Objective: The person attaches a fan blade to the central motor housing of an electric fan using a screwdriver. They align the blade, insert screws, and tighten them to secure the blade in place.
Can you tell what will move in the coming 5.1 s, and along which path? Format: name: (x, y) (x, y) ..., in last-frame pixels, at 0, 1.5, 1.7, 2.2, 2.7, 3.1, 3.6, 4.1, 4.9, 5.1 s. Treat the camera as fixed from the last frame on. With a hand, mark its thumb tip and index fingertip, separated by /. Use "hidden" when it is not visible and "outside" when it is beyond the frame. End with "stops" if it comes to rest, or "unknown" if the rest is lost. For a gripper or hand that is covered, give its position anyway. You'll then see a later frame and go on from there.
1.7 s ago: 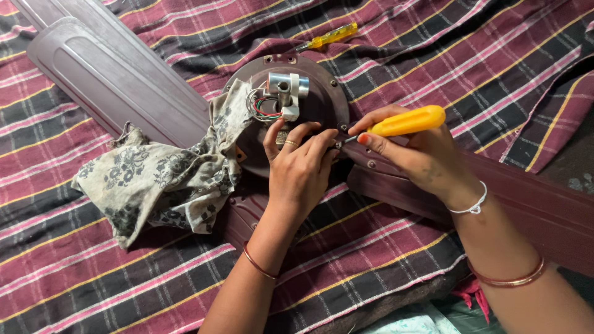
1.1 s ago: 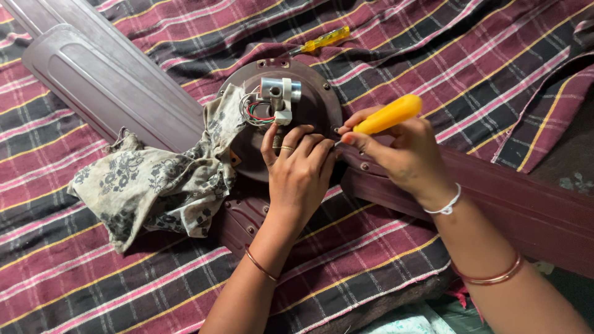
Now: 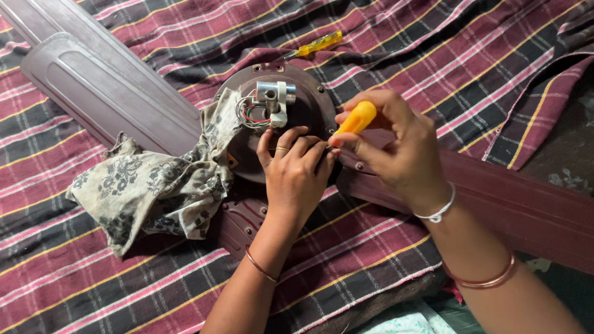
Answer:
large yellow-handled screwdriver: (355, 121) (344, 113) (345, 115) (347, 123) (370, 116) (363, 120) (368, 119) (361, 136) (392, 104) (440, 99)
left hand: (333, 152)/(325, 146) (337, 147)/(329, 140) (332, 146)/(328, 141) (331, 147)/(328, 138) (332, 148)/(329, 138) (329, 149)/(329, 137) stops
right hand: (337, 135)/(355, 105) (328, 120)/(355, 94) (328, 119)/(356, 92) (349, 127)/(336, 95) (350, 113)/(386, 90) (370, 133)/(358, 79) (353, 128)/(389, 106) (340, 153)/(336, 121) (365, 116)/(376, 105) (449, 91)/(433, 102)

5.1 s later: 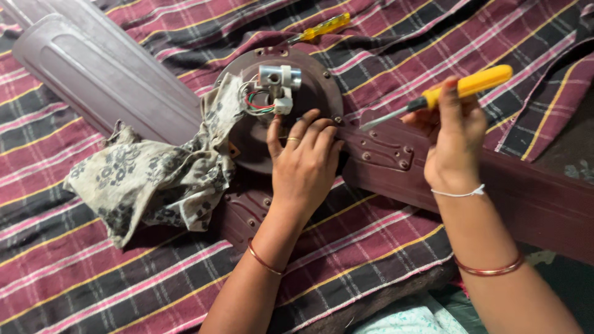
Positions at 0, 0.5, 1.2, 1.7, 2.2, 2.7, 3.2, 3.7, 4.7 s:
large yellow-handled screwdriver: (445, 94) (425, 108) (409, 139) (420, 134) (417, 135) (417, 134) (416, 134) (412, 133) (416, 127)
right hand: (454, 86)/(438, 97) (414, 106)/(412, 108) (393, 139)/(390, 137) (409, 129)/(404, 129) (405, 129)/(400, 131) (406, 130)/(400, 131) (402, 131)/(398, 132) (400, 133)/(395, 133) (403, 125)/(398, 128)

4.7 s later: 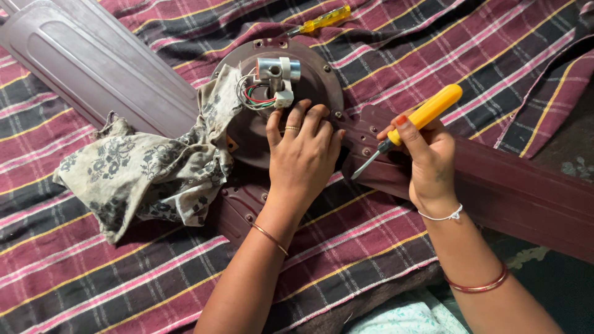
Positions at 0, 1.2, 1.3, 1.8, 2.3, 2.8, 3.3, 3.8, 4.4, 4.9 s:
large yellow-handled screwdriver: (414, 123) (401, 110) (398, 110) (402, 113) (393, 101) (387, 102) (352, 115) (343, 112) (341, 106) (352, 94)
left hand: (340, 131)/(327, 127) (333, 147)/(328, 134) (333, 146)/(328, 135) (331, 146)/(326, 133) (331, 143)/(326, 131) (329, 142)/(325, 129) (331, 135)/(326, 119) (333, 134)/(331, 126) stops
right hand: (401, 121)/(396, 124) (371, 120)/(377, 100) (369, 119)/(374, 101) (370, 127)/(377, 104) (360, 113)/(375, 97) (344, 113)/(364, 103) (315, 116)/(345, 117) (339, 135)/(341, 86) (334, 122)/(350, 91) (330, 106)/(363, 80)

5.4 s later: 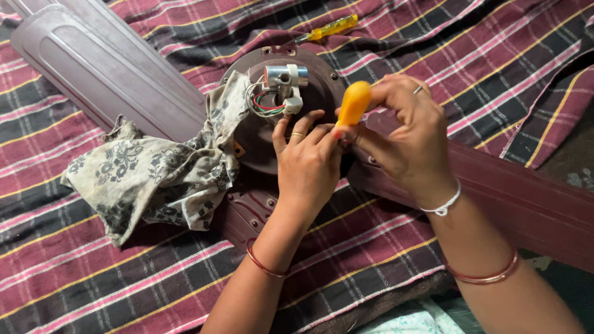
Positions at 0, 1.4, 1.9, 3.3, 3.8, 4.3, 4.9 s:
large yellow-handled screwdriver: (352, 107) (371, 106) (366, 100) (359, 110) (376, 105) stops
right hand: (337, 129)/(361, 103) (353, 117)/(360, 88) (340, 113)/(358, 92) (370, 121)/(355, 88) (363, 104)/(401, 75) (364, 116)/(370, 85) (370, 128)/(376, 80)

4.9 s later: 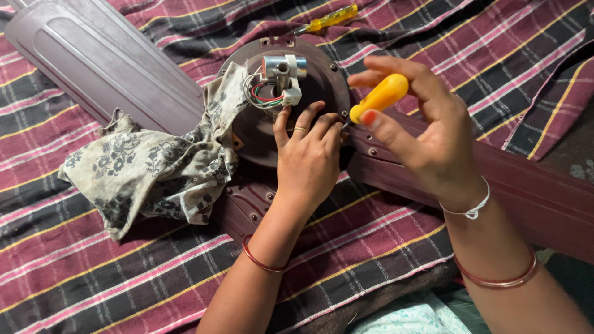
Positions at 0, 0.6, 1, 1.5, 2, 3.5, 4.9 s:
large yellow-handled screwdriver: (377, 99) (378, 108) (375, 102) (457, 141) (446, 147) stops
right hand: (370, 119)/(376, 69) (364, 126)/(367, 87) (368, 117)/(377, 90) (500, 82)/(473, 110) (476, 95)/(453, 121) (470, 98)/(451, 122) (468, 101)/(452, 123)

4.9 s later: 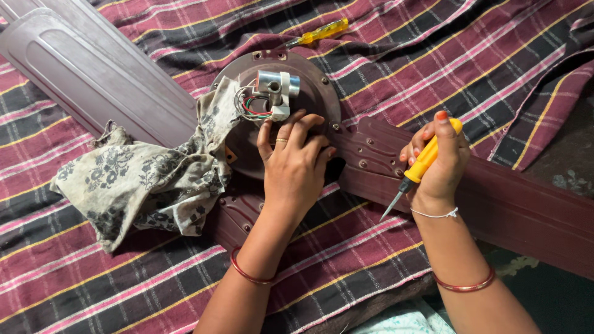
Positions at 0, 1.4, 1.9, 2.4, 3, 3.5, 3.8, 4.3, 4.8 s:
large yellow-handled screwdriver: (425, 161) (423, 160) (423, 160) (422, 160) (419, 160) (412, 202) (390, 209) (364, 237) (347, 204)
grey floral cloth rag: (149, 180) (149, 180) (149, 180) (149, 180) (149, 180) (132, 192) (135, 190) (69, 204) (70, 205)
maroon fan motor with attached blade: (277, 113) (277, 113) (277, 113) (277, 113) (277, 113) (277, 113) (277, 113) (277, 113) (287, 132)
left hand: (331, 149)/(325, 145) (325, 150)/(322, 145) (330, 149)/(321, 144) (329, 149)/(323, 144) (327, 151)/(323, 147) (258, 147)/(245, 131) (206, 188)/(193, 163) (165, 175)/(141, 159) (148, 171)/(136, 152)
right hand: (447, 117)/(432, 137) (444, 115)/(429, 136) (446, 115)/(430, 136) (439, 118)/(426, 137) (436, 115)/(423, 137) (434, 172)/(409, 185) (423, 167)/(385, 192) (380, 189)/(361, 217) (368, 163)/(330, 161)

